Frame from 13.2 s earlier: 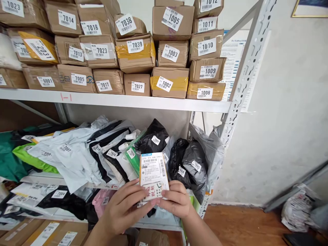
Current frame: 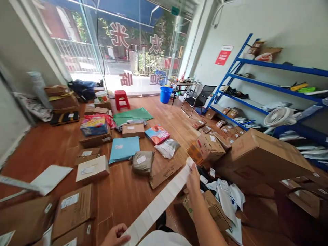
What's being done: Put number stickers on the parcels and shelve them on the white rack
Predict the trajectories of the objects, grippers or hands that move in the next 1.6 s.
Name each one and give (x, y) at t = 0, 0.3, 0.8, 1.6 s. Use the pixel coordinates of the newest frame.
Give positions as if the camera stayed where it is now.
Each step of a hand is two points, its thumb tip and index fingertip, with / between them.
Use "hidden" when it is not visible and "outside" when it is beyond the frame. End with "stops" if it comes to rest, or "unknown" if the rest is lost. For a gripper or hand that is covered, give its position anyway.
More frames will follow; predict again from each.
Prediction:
white sticker roll with unrolled strip: (159, 204) (184, 163) (195, 144) (195, 124)
left hand: (131, 233)/(125, 234) (160, 174)/(154, 179) unknown
right hand: (192, 162)/(189, 161) (220, 148)/(223, 151) (232, 140)/(236, 143) (220, 124)/(221, 125)

